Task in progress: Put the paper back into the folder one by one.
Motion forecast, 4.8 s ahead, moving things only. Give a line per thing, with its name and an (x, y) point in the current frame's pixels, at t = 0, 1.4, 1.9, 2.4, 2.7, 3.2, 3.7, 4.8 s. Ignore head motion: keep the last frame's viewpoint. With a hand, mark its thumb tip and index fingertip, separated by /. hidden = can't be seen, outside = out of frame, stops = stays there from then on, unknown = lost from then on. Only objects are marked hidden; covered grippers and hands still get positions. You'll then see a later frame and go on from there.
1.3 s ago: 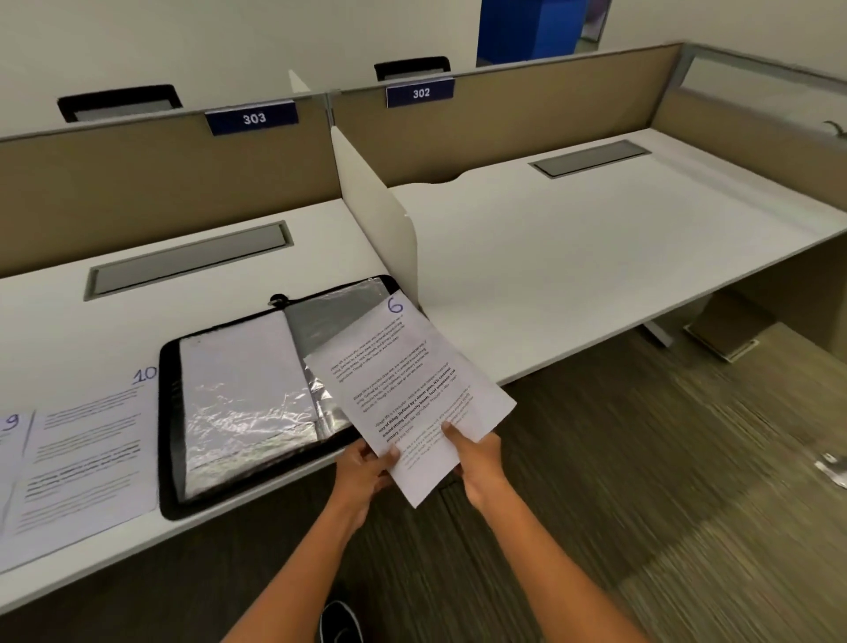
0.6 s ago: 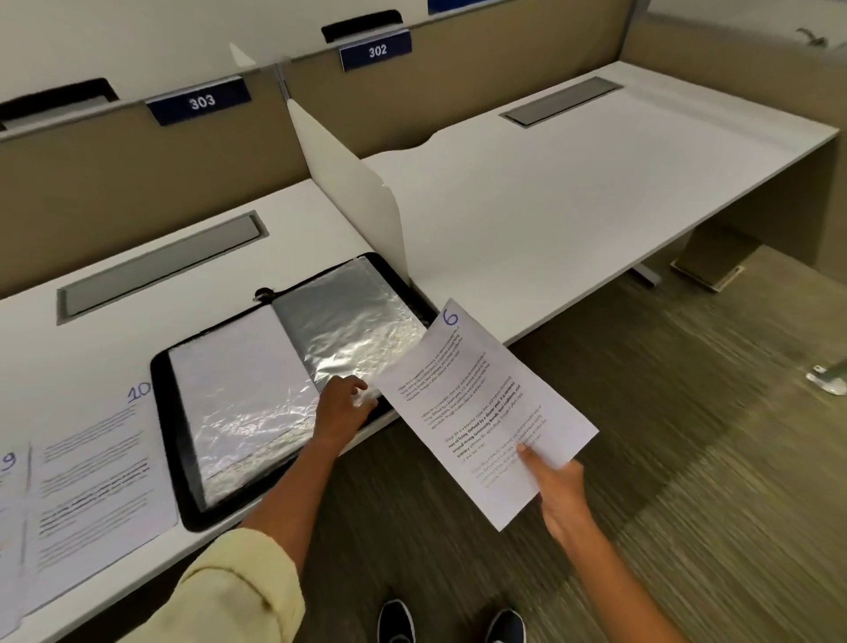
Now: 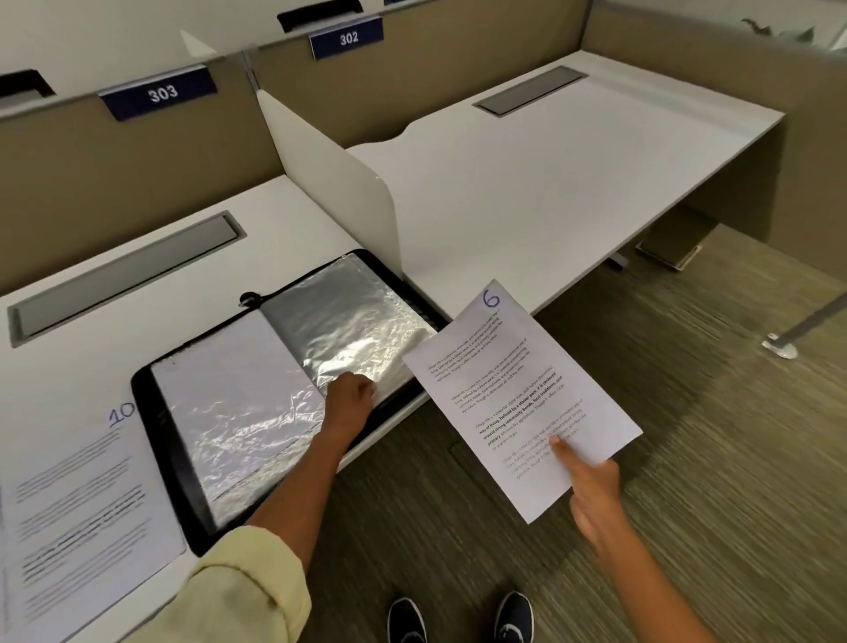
printed paper sheet numbered 6: (519, 398) (441, 443) (439, 442) (440, 441) (436, 455) (434, 445) (432, 429) (426, 432)
left hand: (370, 390)/(371, 405) (372, 388)/(373, 388) (375, 392)/(375, 389) (378, 388)/(373, 387) (381, 378)/(376, 381) (373, 364)/(371, 365) (375, 399)/(366, 385) (365, 407)/(365, 394)
right hand: (547, 443)/(564, 424) (476, 489)/(486, 471) (516, 446)/(508, 438) (466, 421)/(458, 380) (430, 410)/(419, 371) (438, 397)/(418, 356) (433, 365)/(443, 367) (489, 403)/(519, 392)

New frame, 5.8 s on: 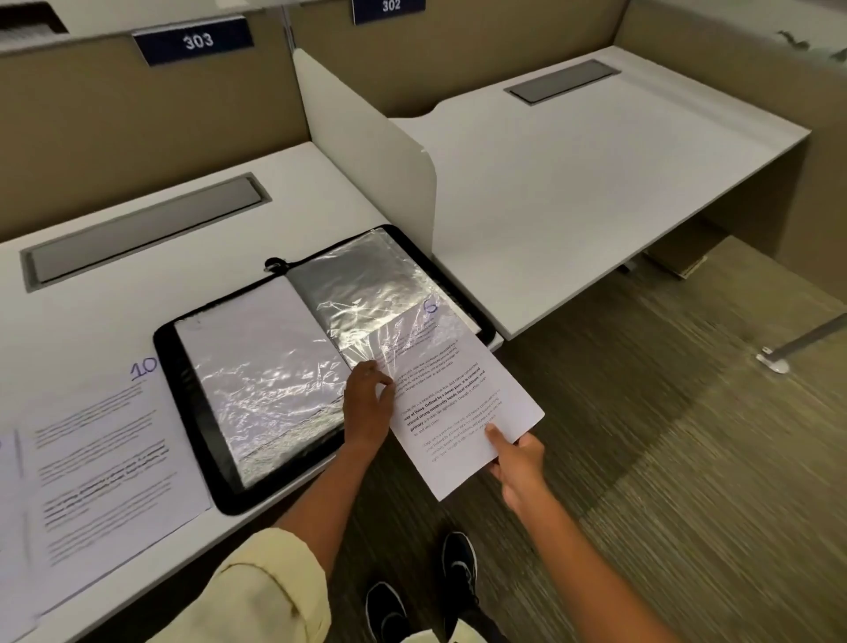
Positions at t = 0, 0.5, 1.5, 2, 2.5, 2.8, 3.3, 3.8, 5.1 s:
printed paper sheet numbered 6: (438, 394) (416, 362) (385, 321) (373, 305) (374, 304) (370, 305) (362, 303) (292, 293) (289, 346)
clear plastic folder sleeve: (375, 301) (378, 304) (381, 311) (381, 306) (382, 306) (378, 307) (367, 307) (295, 299) (294, 352)
left hand: (390, 386)/(391, 385) (387, 386)/(387, 383) (387, 385)/(388, 379) (389, 384)/(392, 380) (387, 386)/(389, 383) (389, 386)/(392, 384) (394, 339)/(390, 348) (306, 324)/(310, 345) (193, 500)/(187, 506)
right hand: (489, 431)/(496, 425) (462, 397)/(466, 394) (430, 372)/(428, 378) (411, 348)/(410, 354) (432, 329)/(429, 346) (456, 316)/(467, 327) (425, 305)/(426, 296) (314, 359)/(305, 345) (257, 458)/(270, 410)

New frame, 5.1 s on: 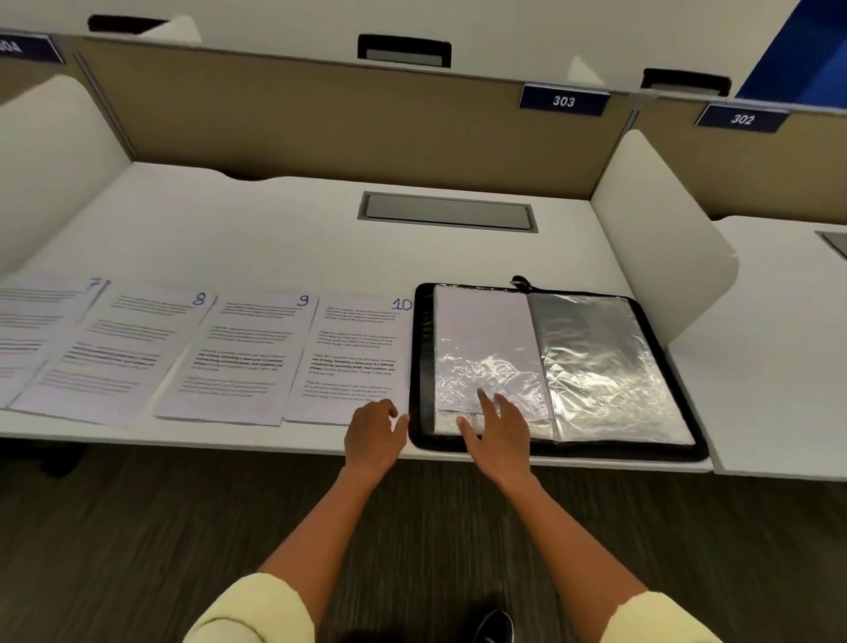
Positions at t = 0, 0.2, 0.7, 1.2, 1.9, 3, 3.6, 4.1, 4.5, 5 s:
printed paper sheet numbered 7: (29, 334) (29, 334) (29, 334) (29, 334) (29, 334) (14, 347) (38, 337) (133, 361) (236, 425) (368, 427)
left hand: (407, 415)/(397, 416) (378, 407)/(357, 383) (238, 404)/(203, 370) (88, 382)/(47, 364) outside (4, 363)/outside outside (70, 350)/(75, 335) (181, 417)/(188, 413) (327, 437)/(329, 421)
right hand: (460, 417)/(482, 388) (412, 410)/(440, 374) (258, 396)/(294, 347) (113, 365)/(155, 323) (34, 323)/(68, 288) (38, 281)/(86, 262) (43, 329)/(58, 331) (144, 359)/(159, 357) (254, 443)/(260, 445) (384, 512)/(384, 506)

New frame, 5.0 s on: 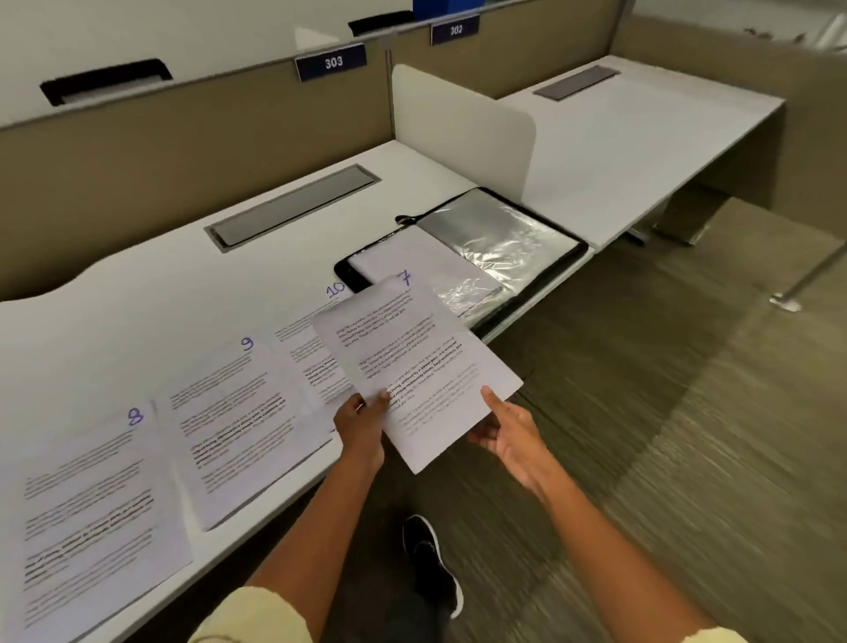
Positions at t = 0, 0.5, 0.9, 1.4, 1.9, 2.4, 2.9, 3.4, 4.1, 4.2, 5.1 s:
printed paper sheet numbered 7: (413, 367) (485, 288) (526, 270) (588, 254) (611, 257) (617, 267) (616, 276) (603, 298) (600, 291) (602, 291) (591, 305)
left hand: (393, 396)/(383, 385) (468, 317)/(458, 307) (511, 297)/(499, 291) (523, 267)/(520, 261) (543, 265)/(538, 270) (531, 263)/(527, 263) (522, 256)/(525, 260) (534, 260)/(534, 264) (527, 272)/(531, 272) (528, 272)/(530, 273) (535, 253)/(529, 258)
right hand: (481, 395)/(470, 401) (516, 326)/(523, 319) (554, 307)/(562, 300) (618, 285)/(621, 278) (640, 288)/(643, 281) (642, 300)/(646, 293) (648, 308)/(655, 299) (633, 327)/(635, 320) (677, 274)/(650, 283) (687, 264)/(649, 278) (590, 271)/(572, 242)

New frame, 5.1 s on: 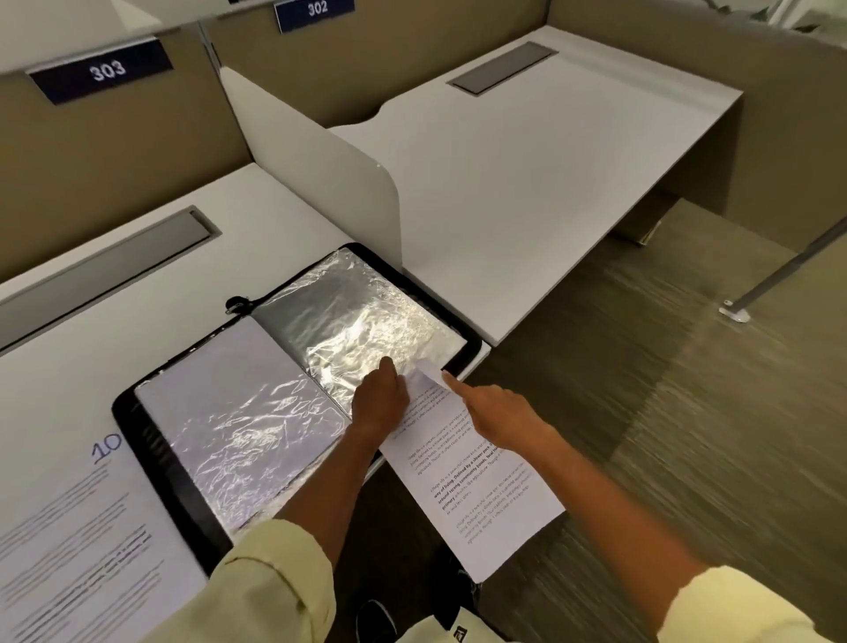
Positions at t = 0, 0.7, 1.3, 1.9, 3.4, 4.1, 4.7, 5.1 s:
printed paper sheet numbered 7: (463, 471) (467, 440) (463, 441) (470, 440) (394, 373) (370, 346) (360, 337) (350, 330)
left hand: (399, 372)/(392, 378) (407, 403)/(398, 394) (400, 397)/(399, 399) (397, 395)/(398, 398) (373, 407)/(352, 376) stops
right hand: (467, 409)/(445, 363) (463, 365)/(471, 376) (508, 397)/(534, 378) (521, 486)/(525, 479) (447, 419)/(447, 414) (428, 385)/(428, 386) (415, 371)/(416, 375) (404, 362)/(406, 367)

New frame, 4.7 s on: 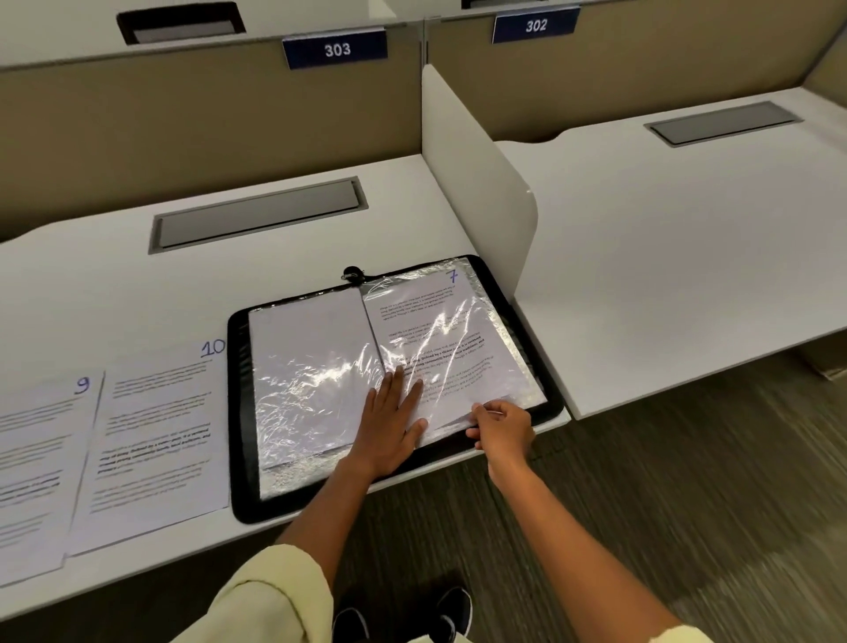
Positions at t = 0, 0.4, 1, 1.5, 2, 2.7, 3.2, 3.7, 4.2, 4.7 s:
printed paper sheet numbered 7: (443, 347) (437, 338) (439, 339) (436, 335) (393, 322) (332, 373) (342, 358) stops
clear plastic folder sleeve: (447, 345) (447, 345) (446, 343) (441, 343) (391, 332) (331, 380) (347, 366) stops
left hand: (425, 419)/(416, 376) (426, 420)/(420, 377) (425, 421)/(420, 378) (424, 407)/(415, 372) (361, 342)/(384, 362) (267, 460)/(255, 445) (231, 493)/(222, 476) (73, 561)/(38, 510) outside outside
right hand: (480, 405)/(479, 410) (473, 392)/(473, 397) (518, 382)/(523, 410) (508, 364)/(507, 361) (397, 367)/(393, 364) (311, 449)/(331, 420) (307, 480)/(331, 450) (122, 536)/(168, 455) outside outside

